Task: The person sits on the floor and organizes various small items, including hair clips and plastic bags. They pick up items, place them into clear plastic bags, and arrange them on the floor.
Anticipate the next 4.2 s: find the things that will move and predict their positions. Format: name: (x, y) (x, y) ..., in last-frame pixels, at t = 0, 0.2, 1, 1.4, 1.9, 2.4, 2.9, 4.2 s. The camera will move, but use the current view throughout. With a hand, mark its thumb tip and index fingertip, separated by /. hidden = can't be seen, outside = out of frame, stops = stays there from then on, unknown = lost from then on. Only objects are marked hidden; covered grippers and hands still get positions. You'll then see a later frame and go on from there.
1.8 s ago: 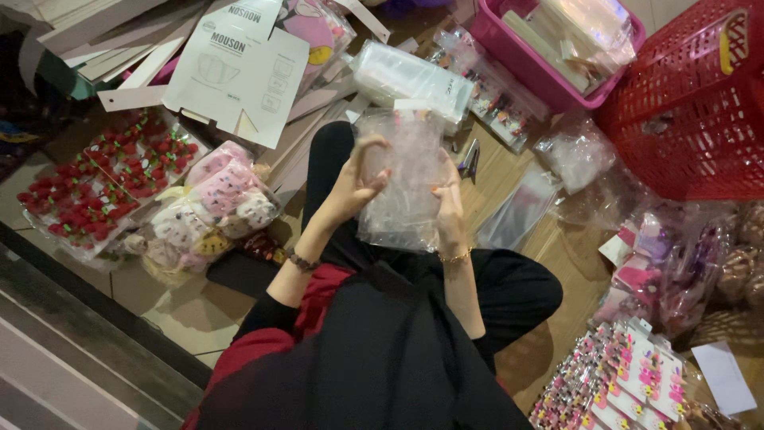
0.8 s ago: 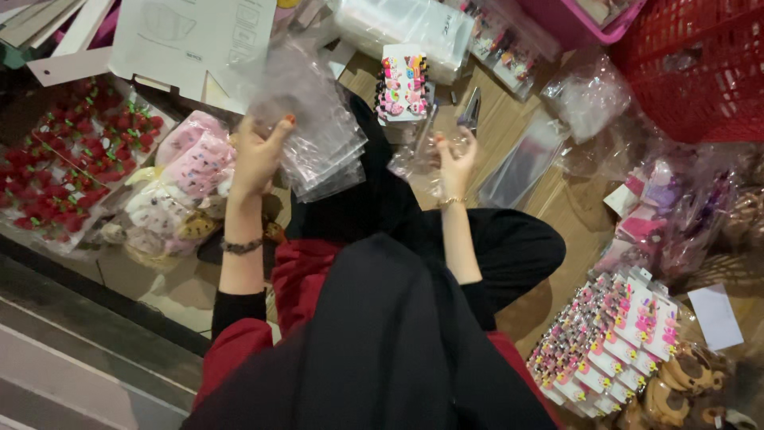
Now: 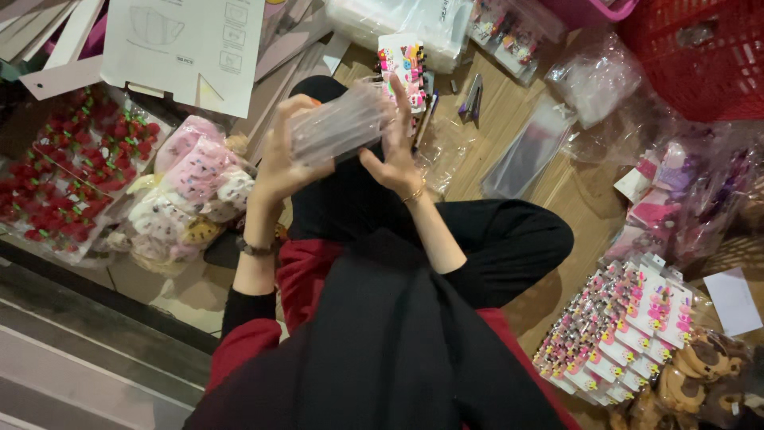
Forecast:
bundle of small clear plastic bags: (339, 127) (337, 135) (329, 134) (354, 165) (374, 196) (391, 192) (394, 186) (449, 218)
left hand: (334, 166)/(316, 112) (334, 170)/(323, 126) (326, 151)/(315, 131) (347, 180)/(337, 152) (344, 190)/(365, 180) (331, 173)/(371, 179) (376, 199)/(360, 141) (443, 223)/(444, 201)
right hand: (360, 150)/(389, 86) (368, 158)/(398, 91) (348, 165)/(400, 85) (375, 186)/(380, 126) (409, 194)/(392, 186) (425, 189)/(405, 193) (440, 191)/(404, 189) (457, 230)/(466, 206)

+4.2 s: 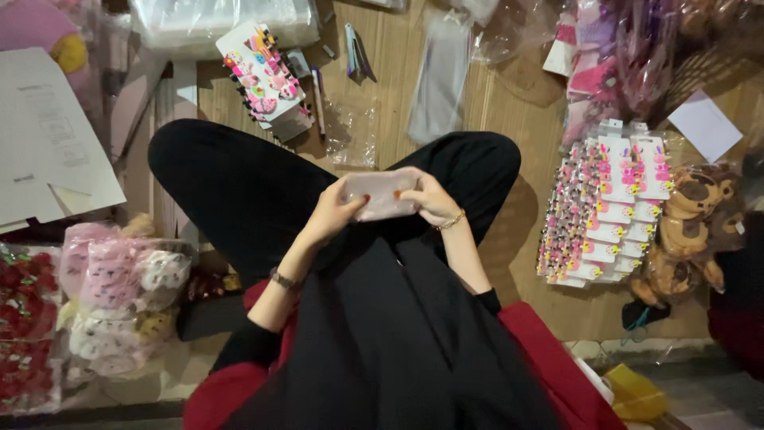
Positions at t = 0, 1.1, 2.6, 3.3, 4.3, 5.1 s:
bundle of small clear plastic bags: (380, 195) (385, 122) (360, 172) (339, 182) (370, 163) (372, 179)
small clear plastic wrapper: (351, 135) (349, 146) (350, 175) (343, 189) (369, 173) (371, 183)
left hand: (374, 204)/(367, 181) (352, 148)/(354, 134) (365, 195)/(355, 166) (362, 199)/(347, 173) (383, 181)/(359, 152) (374, 205)/(352, 161)
right hand: (393, 203)/(391, 175) (397, 131)/(404, 114) (386, 186)/(375, 183) (364, 216)/(364, 197) (383, 184)/(406, 147) (384, 188)/(388, 175)

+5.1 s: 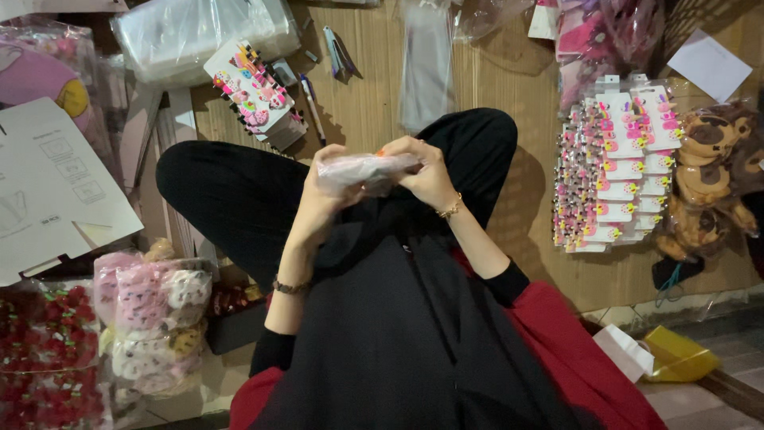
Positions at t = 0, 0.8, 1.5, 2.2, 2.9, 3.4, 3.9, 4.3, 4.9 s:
bundle of small clear plastic bags: (365, 171) (341, 158) (382, 95) (472, 5) outside outside outside hidden hidden
small clear plastic wrapper: (365, 174) (341, 158) (382, 95) (472, 5) outside outside hidden hidden hidden
large clear bag of plastic wrappers: (477, 12) (477, 12) (477, 12) outside outside outside outside outside outside
left hand: (370, 195)/(344, 156) (327, 158)/(330, 154) (385, 94)/(356, 107) outside outside outside outside outside outside
right hand: (380, 178)/(381, 165) (361, 198)/(358, 172) (390, 123)/(395, 102) (467, 19)/(460, 14) (467, 18)/(491, 8) outside outside outside outside

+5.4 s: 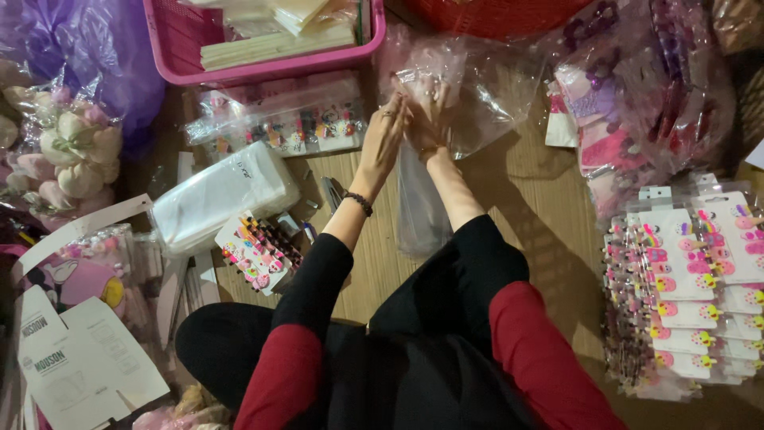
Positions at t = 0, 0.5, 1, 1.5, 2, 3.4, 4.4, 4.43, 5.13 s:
long clear plastic wrapper: (272, 110) (272, 110) (272, 110) (262, 117) (357, 131) (359, 253) (367, 302) (369, 303) (352, 268)
left hand: (390, 122)/(414, 87) (397, 123)/(407, 90) (374, 118)/(380, 104) (255, 113)/(253, 109) (330, 210)/(308, 184) (355, 316)/(321, 296) (346, 356)/(340, 340) (348, 358)/(349, 342) (348, 331)/(330, 307)
right hand: (384, 99)/(383, 67) (388, 83)/(402, 61) (412, 141)/(431, 105) (408, 177)/(397, 165) (359, 204)/(352, 202) (399, 316)/(379, 309) (348, 375)/(328, 353) (339, 366)/(327, 341) (399, 310)/(384, 262)

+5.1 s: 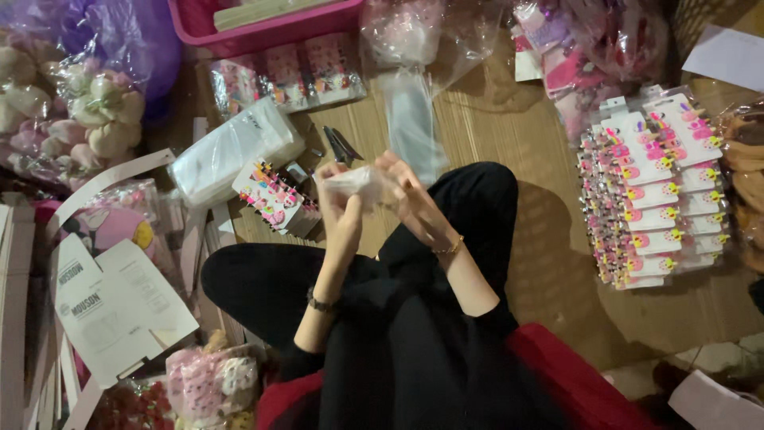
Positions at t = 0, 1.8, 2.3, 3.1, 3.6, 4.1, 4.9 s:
large clear bag of plastic wrappers: (430, 36) (427, 35) (424, 31) (426, 32) (420, 26) (422, 25) (413, 34)
long clear plastic wrapper: (358, 184) (403, 7) hidden hidden hidden hidden hidden
left hand: (362, 207)/(345, 182) (401, 22)/(412, 4) (406, 14)/(403, 13) (398, 12)/outside (407, 45)/(414, 28) (371, 46)/(405, 4) (297, 240)/(277, 223)
right hand: (403, 187)/(386, 165) (459, 22)/outside (373, 16)/outside (387, 20)/outside (392, 31)/outside (414, 52)/(403, 7) (366, 184)/(375, 144)

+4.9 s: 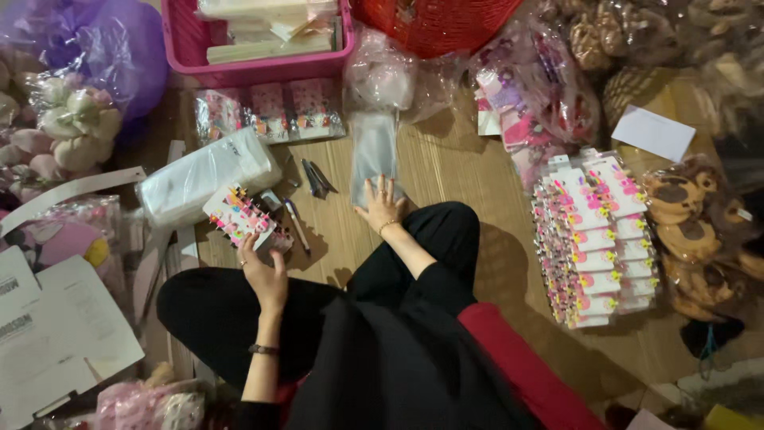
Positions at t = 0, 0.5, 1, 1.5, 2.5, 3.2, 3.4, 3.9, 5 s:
single clear plastic sleeve: (375, 155) (375, 155) (381, 166) (278, 229) (157, 240) (144, 236) (157, 238) (321, 242) (352, 278)
white card of colorful hair clips: (240, 216) (240, 216) (240, 216) (240, 216) (243, 208) (267, 221) (341, 212) (437, 156) (409, 209)
left hand: (274, 255)/(257, 236) (303, 257)/(287, 236) (319, 244)/(296, 225) (245, 220)/(246, 194) (100, 246)/(111, 246) (88, 257)/(92, 255) (93, 277)/(104, 238) (316, 273)/(317, 260) (328, 317)/(337, 300)
right hand: (349, 211)/(362, 175) (366, 221)/(366, 193) (381, 218)/(374, 200) (289, 267)/(272, 272) (223, 233)/(228, 194) (241, 239)/(253, 208) (327, 233)/(342, 212) (447, 185)/(452, 172) (423, 237)/(429, 208)

